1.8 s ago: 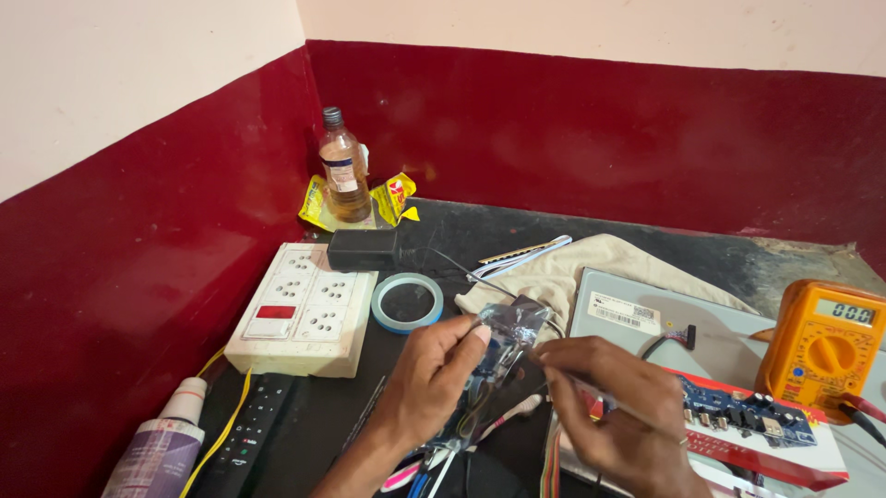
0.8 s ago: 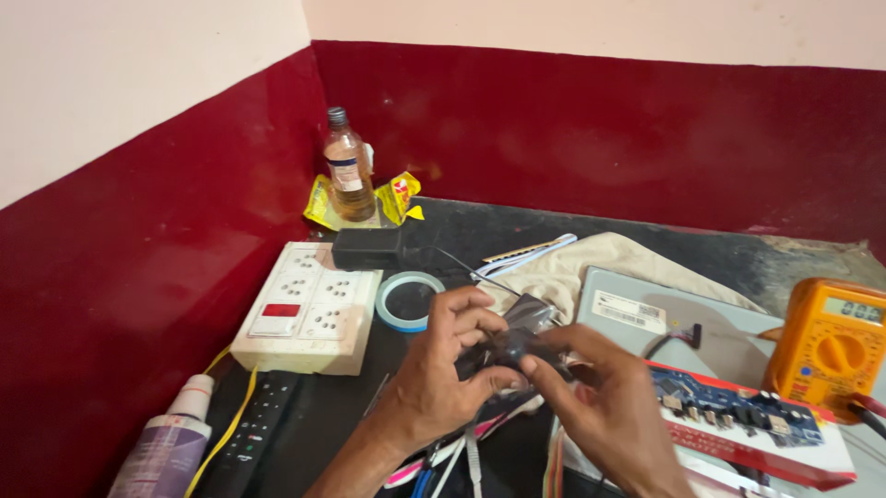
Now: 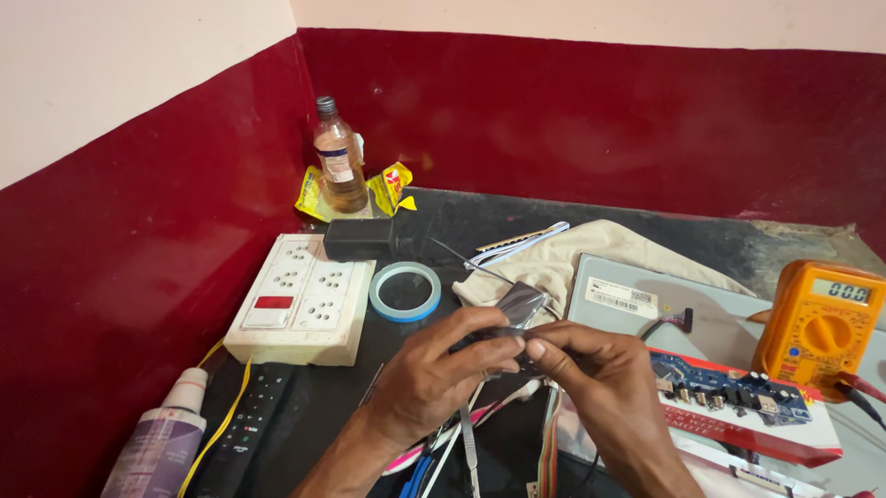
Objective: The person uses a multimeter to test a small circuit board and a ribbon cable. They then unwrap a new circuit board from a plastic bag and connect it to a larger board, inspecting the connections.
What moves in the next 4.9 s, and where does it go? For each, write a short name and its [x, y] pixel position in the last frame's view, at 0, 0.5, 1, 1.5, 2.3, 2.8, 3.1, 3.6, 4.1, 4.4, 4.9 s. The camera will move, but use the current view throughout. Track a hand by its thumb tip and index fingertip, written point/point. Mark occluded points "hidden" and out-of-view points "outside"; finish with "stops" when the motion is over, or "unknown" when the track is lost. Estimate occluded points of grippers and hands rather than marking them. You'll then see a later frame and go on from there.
silver anti-static bag: [496, 343] [494, 350] [507, 343] [503, 345] [499, 351] [507, 343] [495, 340] [502, 332] [492, 324] [489, 323] [498, 323]
left hand: [505, 375]/[513, 345] [492, 372]/[503, 348] [498, 363]/[496, 350] [503, 358]/[504, 331] [507, 361]/[491, 305] [502, 350]/[490, 308] [509, 354]/[483, 317] [499, 351]/[479, 307] [504, 353]/[496, 329] [500, 349]/[494, 331] [493, 346]/[492, 339]
right hand: [533, 352]/[522, 348] [524, 356]/[514, 351] [525, 351]/[513, 353] [523, 345]/[507, 344] [527, 346]/[533, 322] [530, 339]/[529, 306] [518, 348]/[510, 351] [542, 334]/[525, 337] [526, 344]/[508, 339] [519, 350]/[508, 342] [510, 352]/[512, 346]

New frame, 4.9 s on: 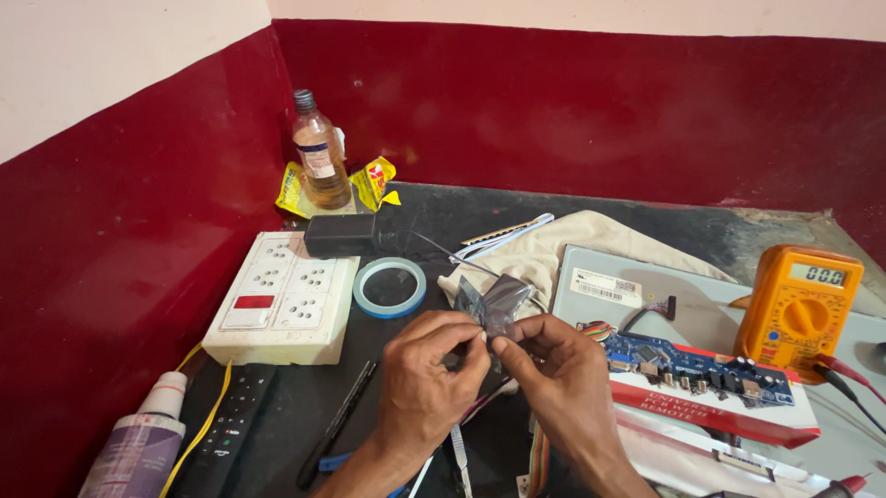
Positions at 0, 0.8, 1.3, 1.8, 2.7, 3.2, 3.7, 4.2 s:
silver anti-static bag: [485, 315] [478, 324] [470, 333] [477, 335] [432, 334] [357, 368] stops
narrow blue circuit board: hidden hidden [474, 332] [493, 331] [539, 308] [506, 320] [481, 304] [461, 338]
yellow and orange wire cable with white plugs: hidden hidden hidden [496, 341] [539, 322] [501, 355] [511, 328] [500, 327]
left hand: [480, 339]/[479, 331] [485, 345]/[486, 316] [447, 347]/[458, 303] [466, 328]/[469, 303] [414, 381]/[408, 314] [487, 347]/[512, 319] [475, 325]/[492, 317] [481, 359]/[500, 306]
right hand: [497, 344]/[499, 338] [517, 335]/[538, 319] [500, 347]/[496, 334] [539, 340]/[533, 329] [596, 289]/[589, 283] [542, 309]/[537, 289] [545, 317]/[542, 290] [537, 319]/[531, 301]

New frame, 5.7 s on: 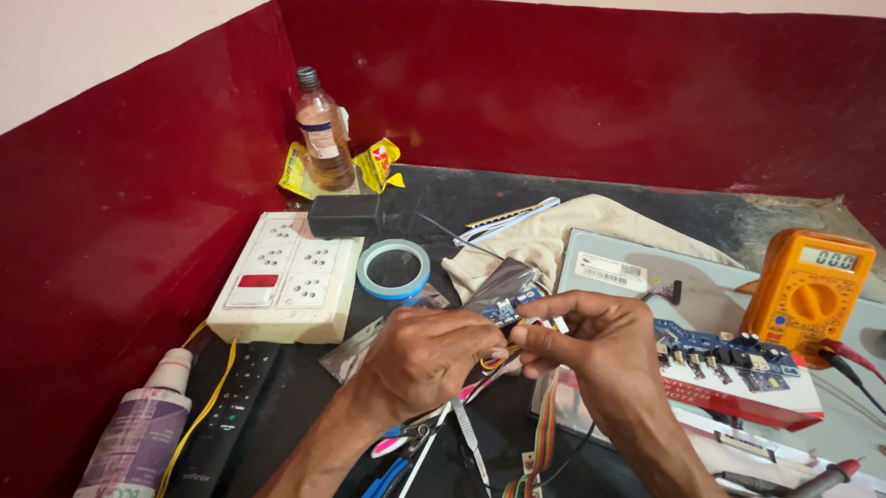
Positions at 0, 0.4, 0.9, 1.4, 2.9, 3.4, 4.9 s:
narrow blue circuit board: [498, 313] [516, 308] [484, 321] [484, 321] [484, 321] [509, 296] [539, 275]
yellow and orange wire cable with white plugs: [501, 354] [512, 355] [549, 303] [514, 300] [657, 303] [586, 320] [590, 331]
small rubber band: [504, 346] [518, 344] hidden hidden [399, 387] stops
left hand: [485, 350]/[497, 345] [486, 362]/[503, 352] [368, 356]/[387, 353] [493, 339]/[496, 289] [457, 307]/[463, 286] [498, 312]/[507, 288] [485, 286]/[507, 273]
right hand: [524, 332]/[521, 313] [538, 320]/[535, 306] [591, 284]/[589, 267] [552, 303]/[545, 277] [709, 242]/[699, 229] [610, 279]/[610, 244] [613, 290]/[619, 264]

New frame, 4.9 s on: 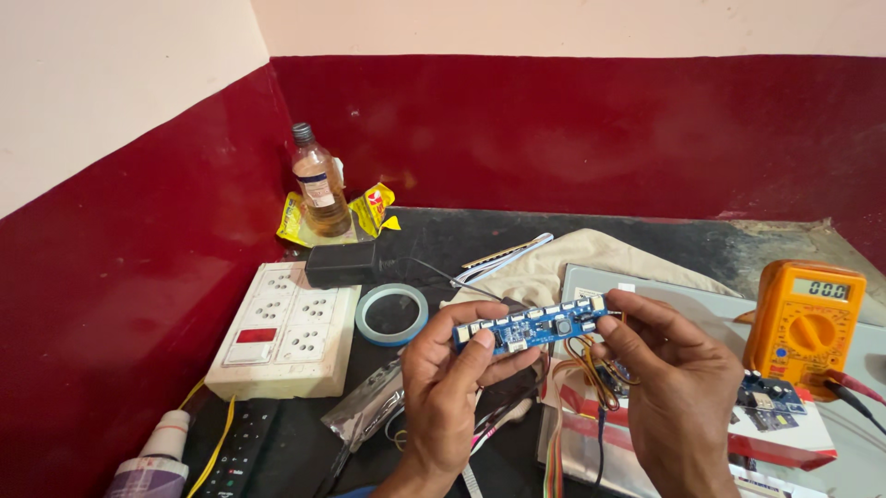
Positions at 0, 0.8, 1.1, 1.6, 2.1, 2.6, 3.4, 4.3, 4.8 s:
narrow blue circuit board: [530, 325] [527, 329] [527, 332] [524, 329] [524, 331] [525, 331] [466, 305] [474, 462] [468, 465]
yellow and orange wire cable with white plugs: [592, 368] [589, 374] [589, 376] [585, 373] [585, 373] [585, 373] [592, 363] [586, 379] [527, 401]
left hand: [482, 329]/[504, 313] [477, 330]/[501, 314] [478, 332]/[502, 315] [470, 326]/[494, 311] [470, 328]/[495, 313] [470, 327]/[495, 313] [415, 302]/[425, 292] [540, 349]/[551, 362] [523, 336]/[539, 337]
right hand: [612, 325]/[616, 297] [605, 329]/[607, 303] [605, 330]/[608, 302] [600, 329]/[604, 303] [602, 330]/[603, 304] [601, 330]/[602, 303] [623, 322]/[616, 297] [649, 349]/[639, 307] [534, 370]/[535, 342]

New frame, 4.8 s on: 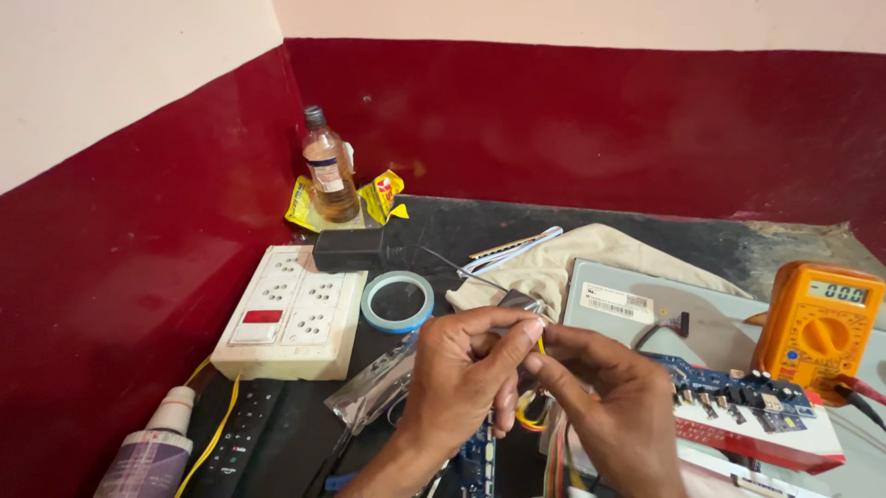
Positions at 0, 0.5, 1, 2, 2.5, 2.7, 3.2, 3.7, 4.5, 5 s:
narrow blue circuit board: [478, 454] [439, 359] [514, 362] [529, 307] [533, 312] [535, 312] [534, 314] [537, 316] [537, 316] [535, 326]
yellow and orange wire cable with white plugs: [532, 394] [492, 421] [577, 386] [540, 418] [541, 413] [543, 413] [546, 413] [545, 412] [545, 412] [529, 411]
left hand: [531, 329]/[546, 331] [355, 275]/[390, 290] [500, 359]/[511, 343] [510, 321]/[528, 319] [518, 326]/[538, 324] [517, 328]/[535, 325] [514, 328]/[535, 326] [519, 331]/[540, 331] [521, 333]/[549, 337] [509, 338]/[526, 293]
right hand: [539, 364]/[540, 336] [506, 383]/[503, 368] [575, 338]/[572, 318] [546, 355]/[534, 361] [543, 352]/[533, 359] [543, 353]/[534, 360] [545, 354]/[534, 362] [541, 356]/[533, 361] [544, 351]/[536, 361] [578, 319]/[584, 303]

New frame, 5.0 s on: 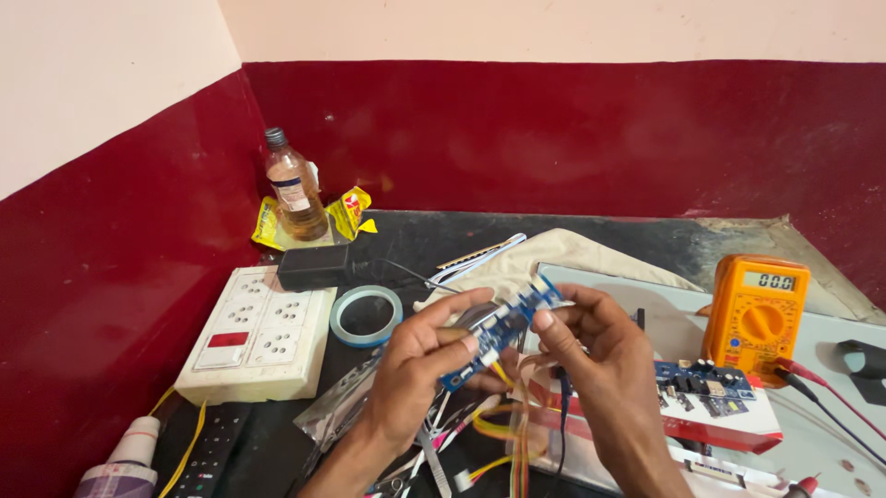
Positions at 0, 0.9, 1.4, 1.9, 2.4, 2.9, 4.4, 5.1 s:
narrow blue circuit board: [501, 329] [605, 287] [653, 264] [655, 294] hidden hidden hidden hidden
yellow and orange wire cable with white plugs: [498, 412] [551, 375] [533, 332] [563, 299] [615, 318] [621, 318] [590, 319] [571, 334]
left hand: [475, 342]/[491, 297] [519, 403]/[539, 345] [503, 369]/[503, 361] [559, 280]/[560, 267] [618, 307]/[635, 267] [536, 311]/[563, 313] [538, 392]/[538, 374] [543, 370]/[547, 347]
right hand: [540, 320]/[546, 304] [654, 276]/[644, 272] [696, 259]/[691, 256] [638, 298]/[646, 271] [606, 329]/[622, 260] [623, 315]/[616, 273] [595, 331]/[587, 313] [589, 350]/[579, 322]

